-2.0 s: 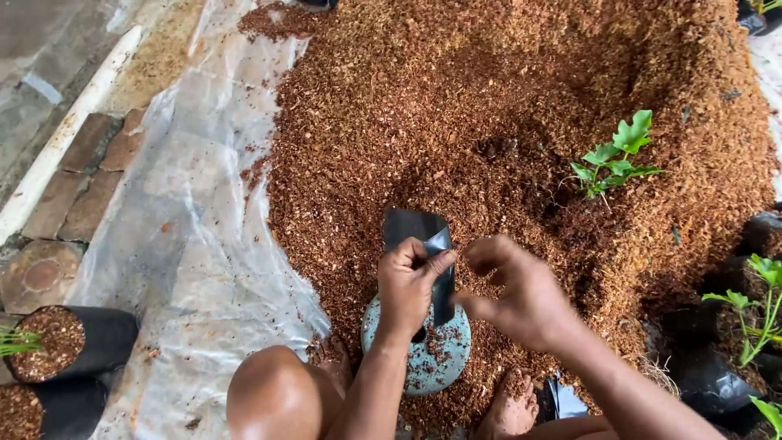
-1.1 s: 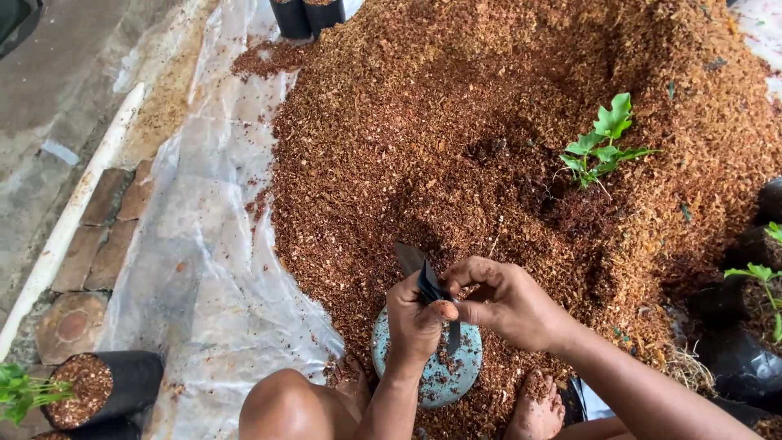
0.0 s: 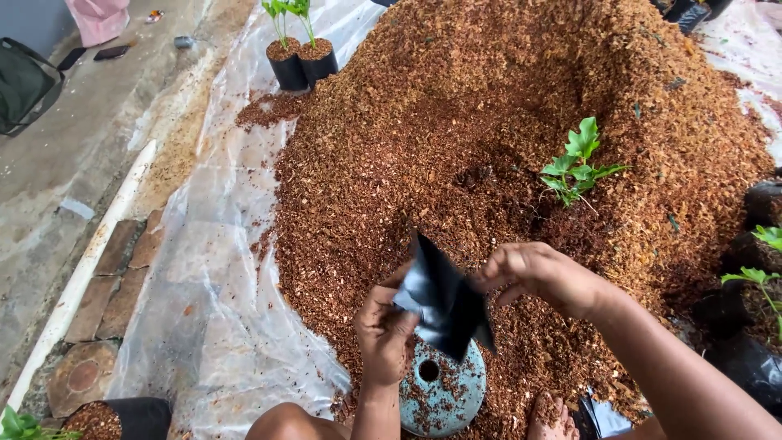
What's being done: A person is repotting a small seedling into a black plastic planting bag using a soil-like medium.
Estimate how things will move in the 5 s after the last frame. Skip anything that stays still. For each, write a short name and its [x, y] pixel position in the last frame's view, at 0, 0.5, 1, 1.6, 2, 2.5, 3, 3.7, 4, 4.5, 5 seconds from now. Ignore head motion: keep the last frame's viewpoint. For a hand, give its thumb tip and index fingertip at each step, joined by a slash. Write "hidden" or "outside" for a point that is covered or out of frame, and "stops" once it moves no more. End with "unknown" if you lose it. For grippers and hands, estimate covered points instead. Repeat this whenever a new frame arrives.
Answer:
black plastic planting bag: [442, 299] [474, 331] [482, 314] [430, 289] [442, 305] [456, 322] [457, 344] [476, 349] [467, 299] [471, 288] [428, 316]
left hand: [417, 311]/[414, 306] [456, 328]/[441, 335] [432, 302]/[434, 299] [412, 291]/[399, 262] [435, 303]/[436, 281] [443, 300]/[443, 302] [429, 297]/[419, 269] [434, 302]/[430, 293] [425, 310]/[440, 288] [443, 313]/[448, 308] [435, 311]/[430, 307]
right hand: [511, 260]/[486, 283] [475, 306]/[452, 286] [495, 285]/[468, 269] [469, 339]/[455, 337] [452, 330]/[453, 284] [465, 297]/[467, 304] [472, 331]/[467, 324] [482, 278]/[487, 277] [499, 265]/[471, 279] [519, 234]/[522, 212] [438, 334]/[438, 300]

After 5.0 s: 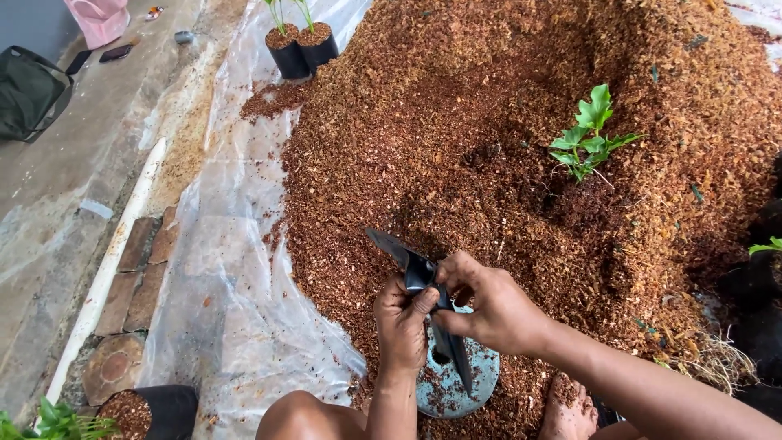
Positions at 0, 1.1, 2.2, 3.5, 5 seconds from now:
black plastic planting bag: [430, 299] [460, 351] [502, 299] [508, 306] [509, 335]
left hand: [436, 294]/[431, 290] [444, 287]/[441, 264] [452, 314]/[466, 300] [502, 351]/[494, 314] [439, 297]/[425, 267]
right hand: [441, 317]/[440, 282] [461, 314]/[467, 286] [532, 255]/[524, 267] [502, 300]/[497, 300] unknown

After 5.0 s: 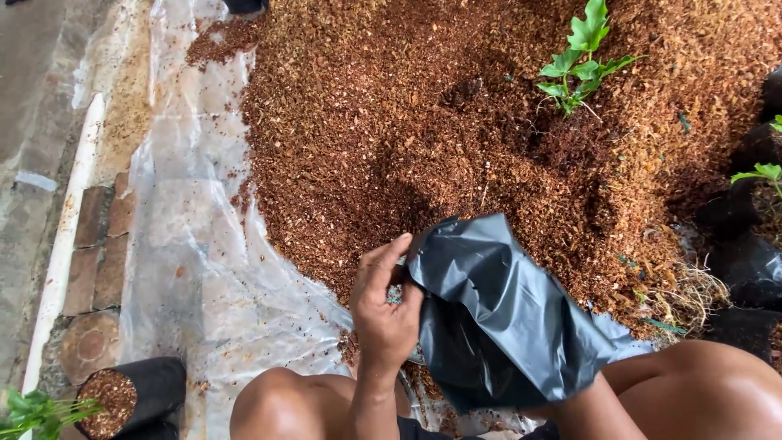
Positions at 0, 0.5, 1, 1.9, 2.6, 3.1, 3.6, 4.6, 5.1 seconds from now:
black plastic planting bag: [503, 312] [446, 256] [470, 336] [473, 320] [458, 330] [437, 305] [454, 264] [417, 309] [427, 306]
left hand: [425, 270]/[407, 240] [348, 261]/[349, 246] [423, 276]/[425, 252] [383, 263]/[391, 237] [416, 278]/[415, 272] [412, 274]/[414, 265] [406, 299]/[382, 232] [372, 298]/[375, 255] [387, 306]/[387, 269]

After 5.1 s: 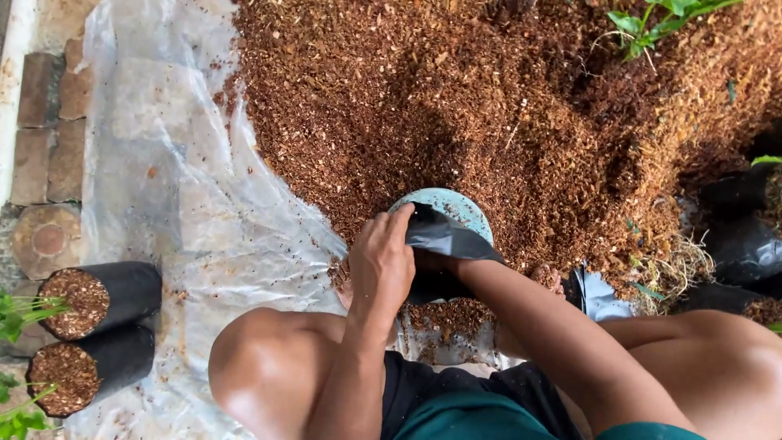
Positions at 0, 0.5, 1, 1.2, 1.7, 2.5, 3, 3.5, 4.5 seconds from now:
black plastic planting bag: [442, 251] [418, 240] [446, 252] [439, 246] [453, 246] [442, 234] [451, 229] [456, 237] [454, 228]
left hand: [402, 246]/[410, 205] [396, 251]/[395, 225] [393, 248]/[387, 231] [394, 245]/[391, 218] [419, 224]/[413, 211] [409, 237]/[397, 199] [401, 244]/[398, 205] [420, 225]/[415, 208] [428, 202]/[422, 198]
right hand: [430, 273]/[429, 259] [422, 254]/[417, 265] [452, 170]/[467, 123] [470, 169]/[483, 135] [519, 167]/[529, 134] [426, 247]/[457, 234] [442, 257]/[438, 246] [445, 147]/[460, 108] [461, 238]/[459, 197]

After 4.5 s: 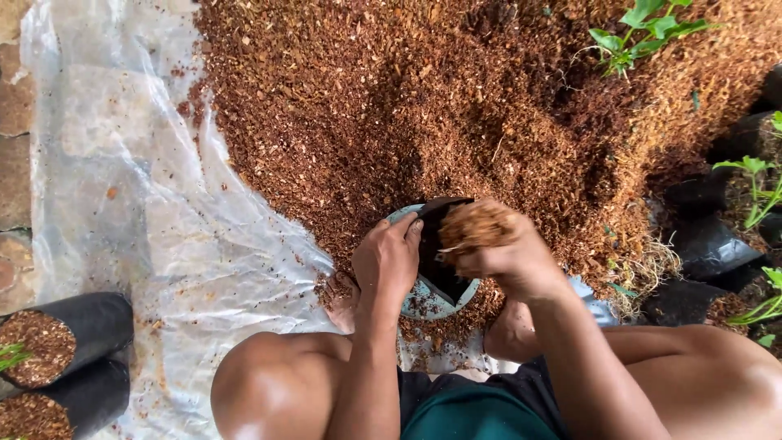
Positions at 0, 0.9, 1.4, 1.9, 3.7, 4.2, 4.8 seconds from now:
black plastic planting bag: [446, 247] [445, 247] [435, 245] [456, 247] [440, 247] [440, 250] [393, 259]
small white scrap: hidden hidden [434, 249] hidden [666, 183] stops
left hand: [419, 223]/[411, 217] [405, 232]/[399, 227] [403, 242]/[394, 222] [400, 265]/[393, 211] [404, 238]/[401, 210] [434, 256]/[431, 263] [410, 268]/[408, 261]
right hand: [461, 266]/[455, 222] [438, 282]/[444, 278] [450, 262]/[449, 262] [731, 233]/[759, 200] [454, 260]/[455, 259] [491, 234]/[494, 246] [523, 185]/[520, 184]

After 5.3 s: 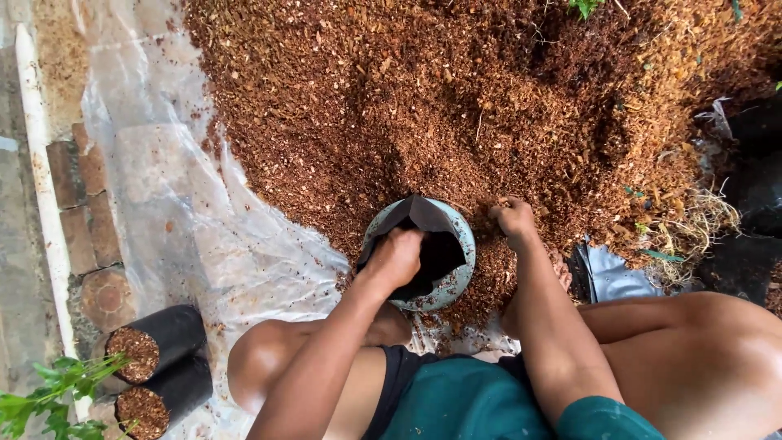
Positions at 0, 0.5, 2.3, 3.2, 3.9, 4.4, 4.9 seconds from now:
left hand: [413, 251]/[418, 245] [417, 233]/[414, 233] [420, 260]/[427, 256] [359, 226]/[359, 204] [352, 233]/[357, 208] [355, 228]/[366, 207] [360, 231]/[370, 206]
right hand: [487, 210]/[497, 200] [490, 199]/[487, 184] [461, 184]/[472, 164] [405, 276]/[411, 268] [416, 257]/[431, 253] [425, 281]/[434, 286] [403, 257]/[407, 257]

